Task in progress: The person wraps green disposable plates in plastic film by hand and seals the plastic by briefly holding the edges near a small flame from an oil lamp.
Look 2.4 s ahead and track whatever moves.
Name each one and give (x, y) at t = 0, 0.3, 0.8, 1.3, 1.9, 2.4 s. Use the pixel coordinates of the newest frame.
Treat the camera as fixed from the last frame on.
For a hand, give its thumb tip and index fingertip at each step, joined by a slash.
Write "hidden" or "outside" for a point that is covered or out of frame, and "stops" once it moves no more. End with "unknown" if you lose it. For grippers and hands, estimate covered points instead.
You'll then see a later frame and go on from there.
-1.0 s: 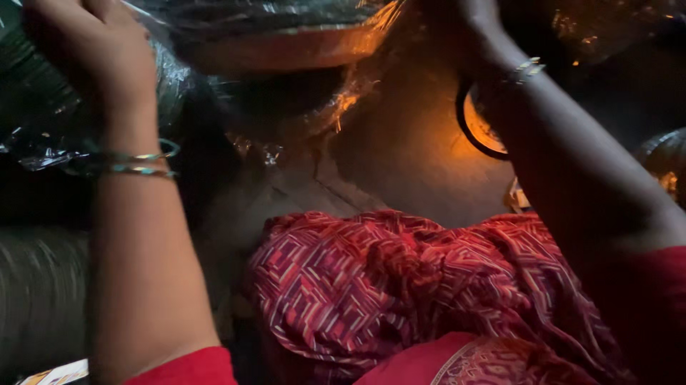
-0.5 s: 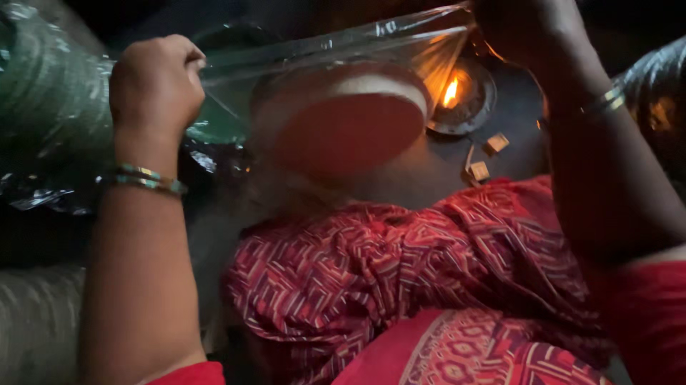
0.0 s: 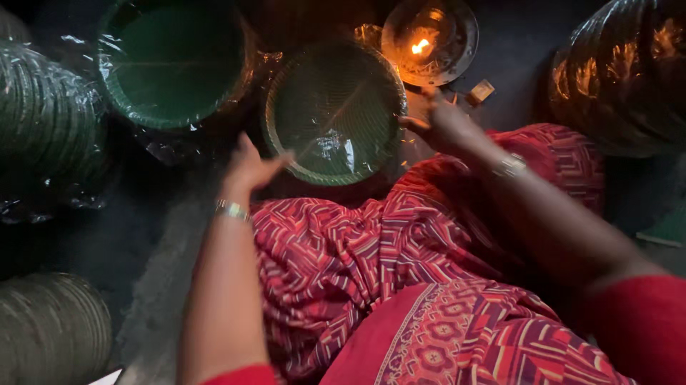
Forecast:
stack of green plates in clear plastic wrap: (334, 113) (328, 111) (322, 83) (353, 136) (354, 115) (335, 83)
left hand: (289, 166)/(242, 140) (298, 146)/(284, 160) (277, 134)/(281, 151) (242, 142)/(236, 151) (214, 76)/(192, 95) (249, 60)/(249, 66)
right hand: (406, 125)/(431, 103) (372, 146)/(384, 148) (396, 99)/(399, 115) (481, 94)/(461, 82) (480, 38)/(468, 48) (424, 82)/(417, 83)

